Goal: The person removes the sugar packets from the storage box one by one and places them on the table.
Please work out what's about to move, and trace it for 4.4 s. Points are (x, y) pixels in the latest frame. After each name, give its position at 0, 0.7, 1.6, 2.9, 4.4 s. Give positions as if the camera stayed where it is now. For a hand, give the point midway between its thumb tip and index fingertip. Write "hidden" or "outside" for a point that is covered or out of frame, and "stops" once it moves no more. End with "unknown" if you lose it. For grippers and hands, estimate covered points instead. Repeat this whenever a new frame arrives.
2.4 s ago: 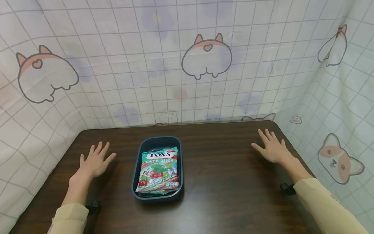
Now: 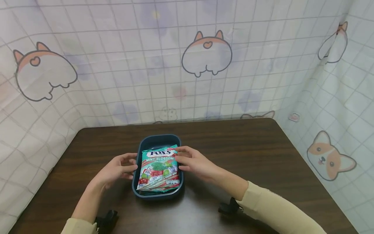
teal Fox's mint candy packet: (159, 168) (159, 167) (157, 166) (159, 162) (194, 142)
right hand: (175, 152) (167, 154) (162, 159) (166, 155) (200, 140)

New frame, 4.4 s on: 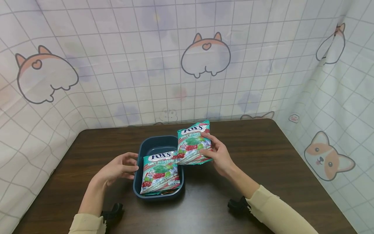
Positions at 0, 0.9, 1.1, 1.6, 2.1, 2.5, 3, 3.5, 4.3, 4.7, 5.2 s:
teal Fox's mint candy packet: (194, 143) (202, 142) (203, 144) (201, 146) (199, 148) (199, 148) stops
right hand: (200, 140) (208, 140) (208, 141) (206, 143) (204, 145) (203, 146) (205, 144) (206, 140) (198, 139) (190, 142) (183, 145)

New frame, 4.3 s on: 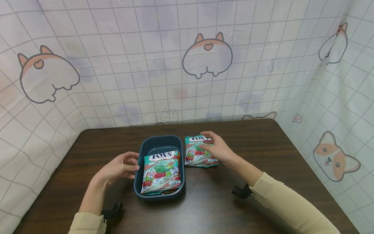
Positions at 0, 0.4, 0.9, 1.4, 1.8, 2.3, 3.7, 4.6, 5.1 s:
right hand: (199, 139) (191, 142) (184, 145) (173, 148) (166, 154) (160, 159) (164, 155) (163, 157) (160, 157)

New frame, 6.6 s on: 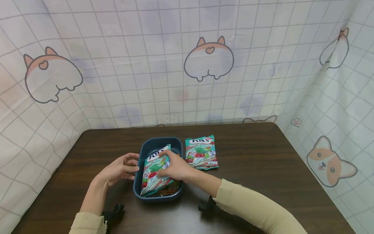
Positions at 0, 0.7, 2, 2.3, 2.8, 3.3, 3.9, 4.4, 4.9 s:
teal Fox's mint candy packet: (157, 170) (157, 170) (162, 164) (168, 161) (182, 155) (193, 152) (198, 151) (205, 150) (214, 149)
right hand: (158, 162) (158, 163) (163, 156) (168, 153) (182, 147) (194, 145) (200, 144) (206, 143) (215, 142)

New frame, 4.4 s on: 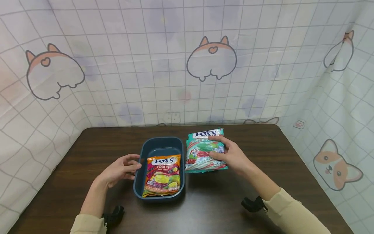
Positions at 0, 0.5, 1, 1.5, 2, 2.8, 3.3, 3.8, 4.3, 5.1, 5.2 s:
teal Fox's mint candy packet: (206, 151) (216, 150) (224, 150) (230, 151) (235, 151) (238, 151) (239, 150) (239, 150) (239, 151) (233, 151) (232, 151)
right hand: (208, 144) (217, 143) (224, 144) (231, 144) (235, 144) (239, 144) (240, 143) unknown

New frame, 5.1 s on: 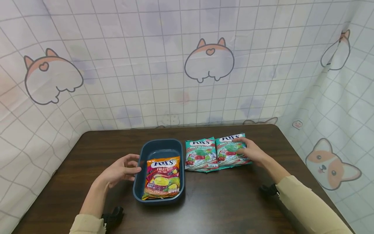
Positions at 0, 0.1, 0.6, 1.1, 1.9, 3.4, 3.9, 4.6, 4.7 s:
right hand: (231, 144) (231, 145) (229, 145) (234, 142) (215, 139) (177, 152) (164, 159) (157, 163) (157, 164)

